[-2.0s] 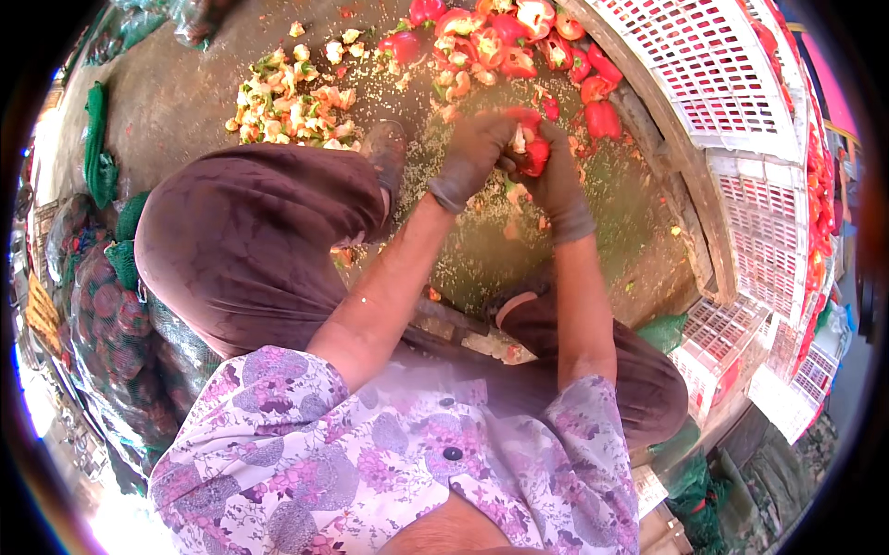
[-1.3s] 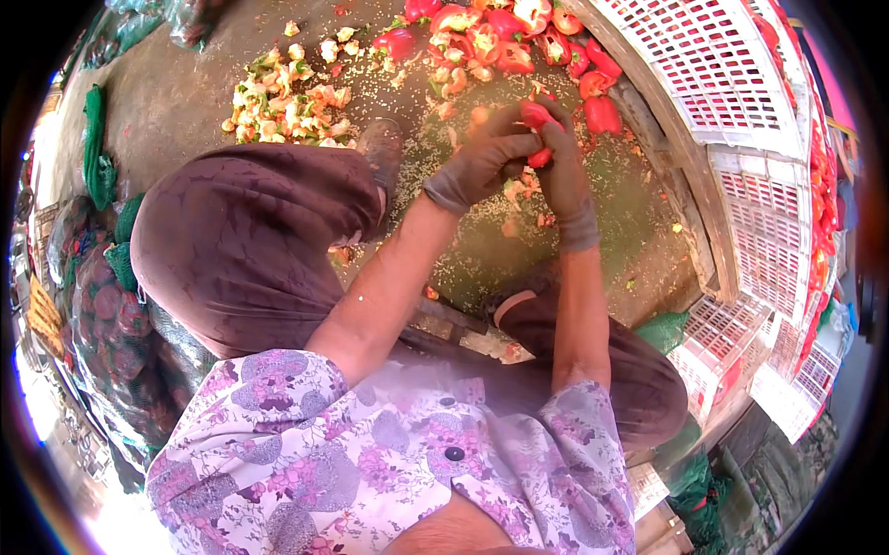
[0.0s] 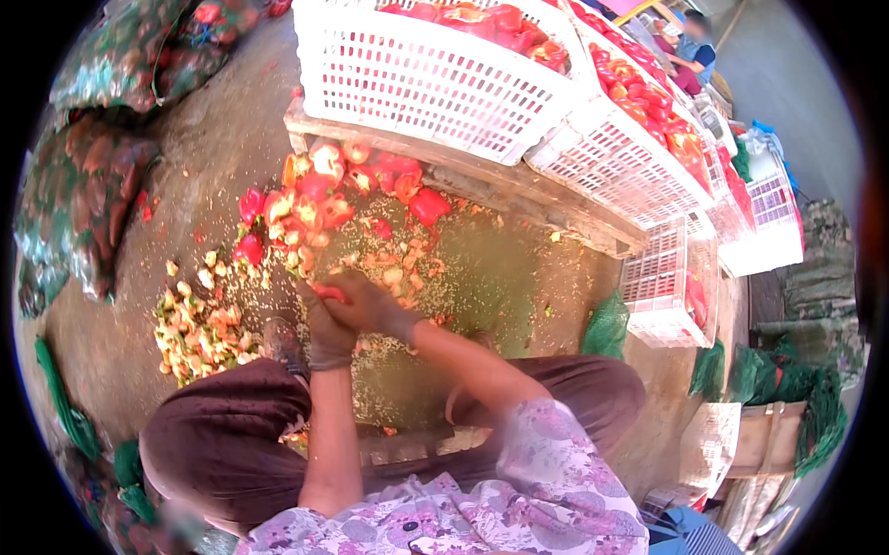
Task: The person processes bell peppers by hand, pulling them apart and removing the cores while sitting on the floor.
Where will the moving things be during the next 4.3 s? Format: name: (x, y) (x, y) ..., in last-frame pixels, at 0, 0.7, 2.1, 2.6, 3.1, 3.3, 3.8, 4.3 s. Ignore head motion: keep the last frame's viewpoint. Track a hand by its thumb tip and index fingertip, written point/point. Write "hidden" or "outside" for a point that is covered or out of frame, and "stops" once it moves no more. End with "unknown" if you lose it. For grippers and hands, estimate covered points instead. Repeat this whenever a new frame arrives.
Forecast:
red bell pepper: (428, 207) (428, 207) (380, 266) (388, 245) hidden hidden hidden hidden
large red bell pepper: (314, 186) (314, 186) (314, 186) (314, 186) (314, 186) (314, 186) (283, 211) (281, 233)
left hand: (304, 284)/(337, 265) (315, 288)/(333, 282) (332, 263)/(346, 273) (334, 277)/(353, 271) (252, 69)/(270, 78) (139, 87)/(145, 97) (256, 290)/(269, 288) (260, 240)/(288, 241)
right hand: (330, 298)/(328, 280) (428, 185)/(435, 170) (387, 255)/(367, 249) (377, 265)/(380, 222) (477, 10)/outside (381, 172)/(383, 175) (278, 213)/(274, 197) (289, 241)/(294, 221)

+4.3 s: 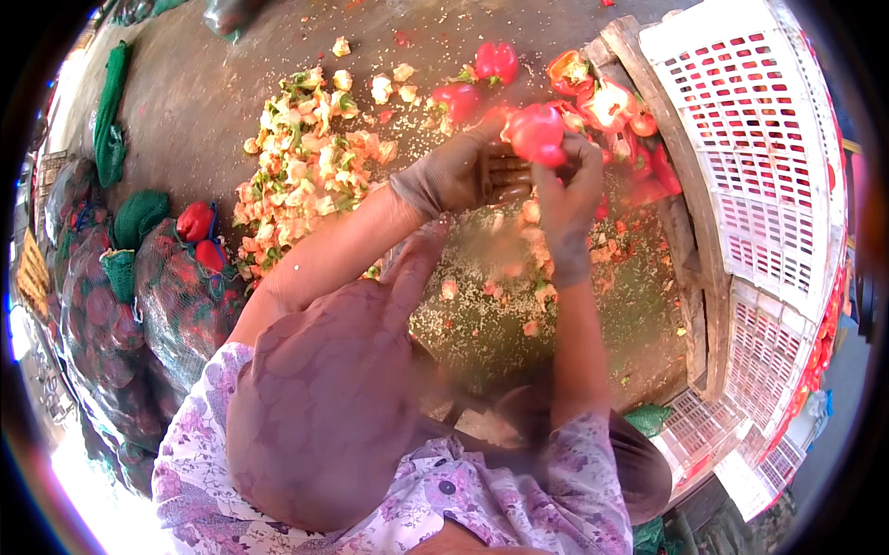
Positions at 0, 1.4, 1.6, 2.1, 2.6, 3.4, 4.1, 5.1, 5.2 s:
large red bell pepper: (536, 135) (516, 180) (519, 183) (522, 180) (520, 185) (538, 162) (562, 176) (494, 195) (498, 186)
left hand: (508, 121)/(533, 147) (501, 154)/(521, 168) (507, 155)/(520, 169) (522, 186)/(525, 151) (501, 194)/(516, 183) (493, 128)/(525, 141) (506, 211)/(503, 200) (489, 149)/(517, 165) (488, 147)/(510, 161)
right hand: (541, 155)/(563, 139) (498, 193)/(534, 154) (505, 189)/(534, 156) (538, 183)/(524, 174) (535, 185)/(529, 169) (536, 170)/(542, 145) (595, 182)/(562, 160) (496, 185)/(514, 152) (501, 193)/(521, 158)

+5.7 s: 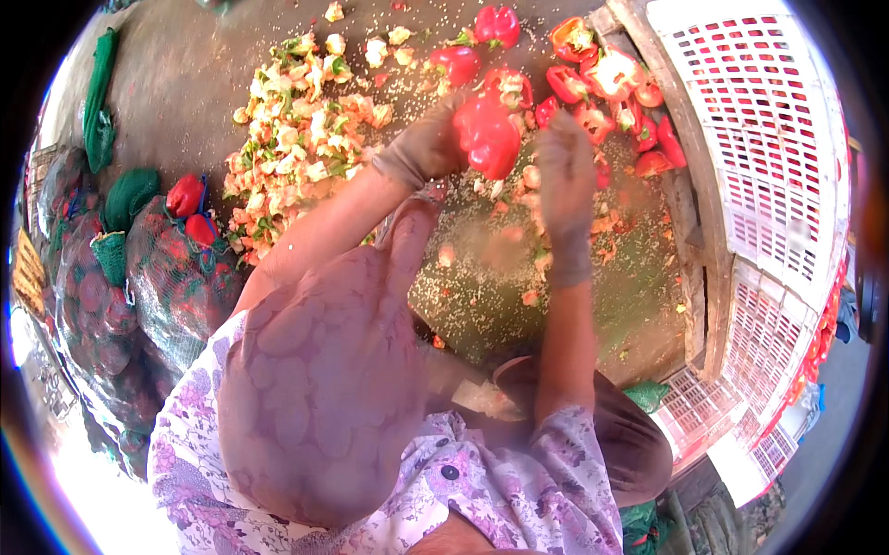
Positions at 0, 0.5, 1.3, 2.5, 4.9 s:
large red bell pepper: (488, 135) (501, 148) hidden hidden hidden
red bell pepper: (456, 65) (456, 65) (446, 58) (484, 157) (433, 134)
left hand: (473, 85)/(507, 99) (480, 101)/(512, 115) (377, 107)/(394, 109) (470, 146)/(474, 146) (397, 98)/(410, 74)
right hand: (540, 140)/(554, 119) (477, 173)/(518, 125) (442, 67)/(463, 41) (476, 138)/(467, 122) (427, 130)/(431, 112)

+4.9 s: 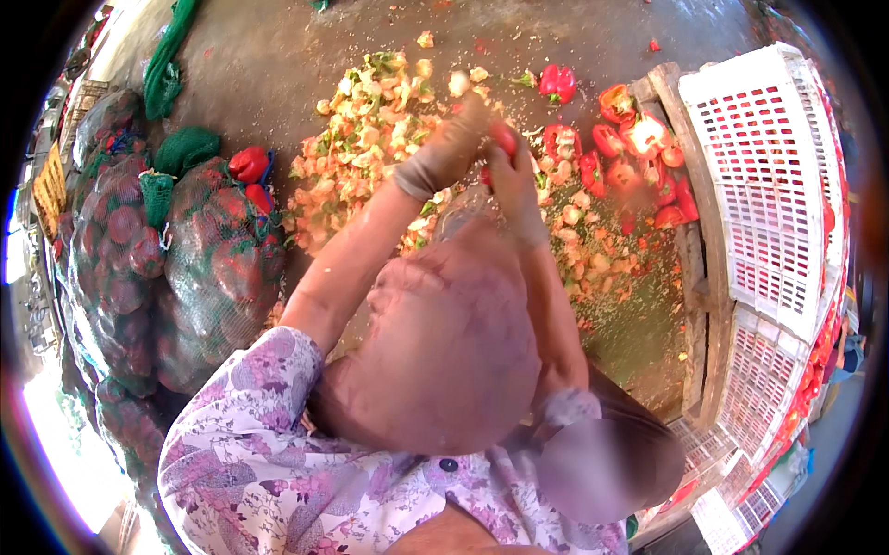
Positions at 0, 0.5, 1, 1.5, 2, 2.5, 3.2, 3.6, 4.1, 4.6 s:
red bell pepper: (500, 150) (567, 155) (557, 141) (698, 106) (809, 99) hidden hidden hidden hidden hidden
left hand: (480, 115)/(487, 100) (550, 158)/(554, 140) (525, 132)/(525, 126) (530, 110)/(547, 121) (415, 119)/(435, 114) (344, 136)/(366, 124) (320, 140)/(341, 130) (405, 133)/(418, 131) (457, 124)/(472, 132) (442, 136)/(455, 140)
right hand: (496, 146)/(497, 135) (592, 151)/(546, 137) (557, 154)/(545, 131) (516, 149)/(527, 113) (809, 106)/(808, 96) (684, 324)/(720, 282) (603, 172)/(609, 171) (577, 195)/(583, 191) (572, 194)/(576, 181) (569, 93)/(570, 63)

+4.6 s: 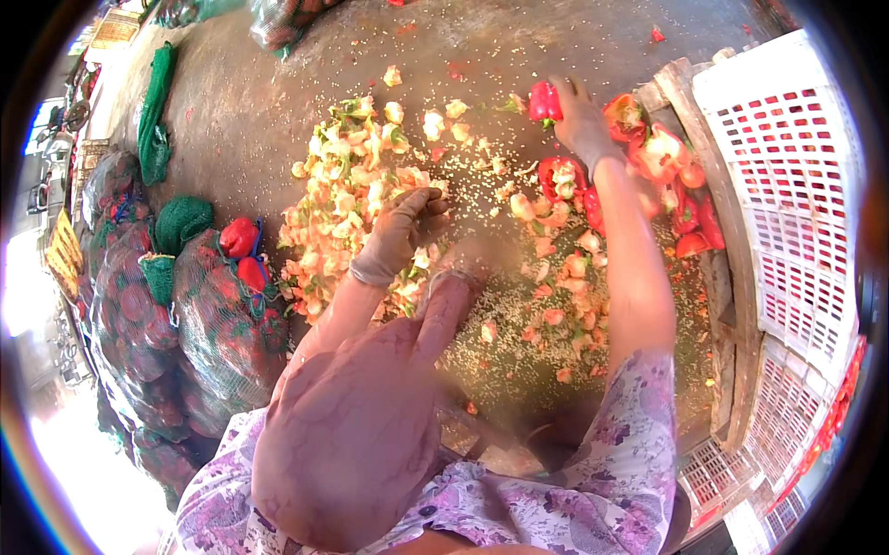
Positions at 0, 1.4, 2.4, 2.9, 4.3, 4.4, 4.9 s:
red bell pepper: (547, 103) (520, 206) (527, 203) (524, 202) hidden hidden hidden
left hand: (421, 192)/(437, 192) (426, 184)/(431, 161) (472, 205)/(481, 213) (497, 208)/(502, 198) (431, 212)/(447, 207) (443, 224)/(459, 225) (418, 217)/(411, 195)
right hand: (561, 111)/(557, 77) (556, 186)/(518, 178) (543, 195)/(533, 174) (534, 197)/(553, 171) (455, 227)/(459, 221) (451, 239)/(455, 238) (759, 147)/(754, 133)

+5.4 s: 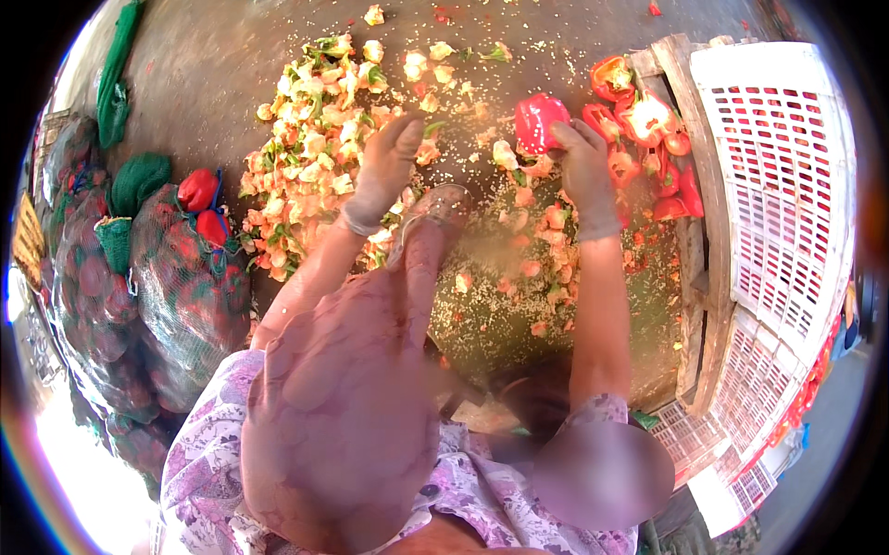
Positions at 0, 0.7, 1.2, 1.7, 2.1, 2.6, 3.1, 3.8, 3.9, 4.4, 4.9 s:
red bell pepper: (540, 125) (495, 164) (514, 164) (482, 197) (469, 220) (482, 201) (491, 216) hidden hidden hidden hidden
red bell pepper: (600, 119) (600, 119) (600, 119) (600, 119) (600, 119) (600, 119) (600, 119) (600, 119) (600, 119) (604, 111) (484, 148)
left hand: (421, 124)/(421, 114) (482, 119)/(511, 129) (505, 174)/(511, 143) (489, 122)/(511, 140) (483, 158)/(487, 181) (437, 116)/(443, 112) (502, 142)/(500, 136) (443, 119)/(450, 110) (455, 119)/(466, 114) (429, 130)/(443, 126) (463, 126)/(489, 128)
right hand: (555, 128)/(549, 129) (535, 125)/(516, 126) (568, 142)/(511, 124) (483, 180)/(529, 123) (472, 206)/(497, 142) (495, 192)/(517, 140) (552, 171)/(510, 155) unknown

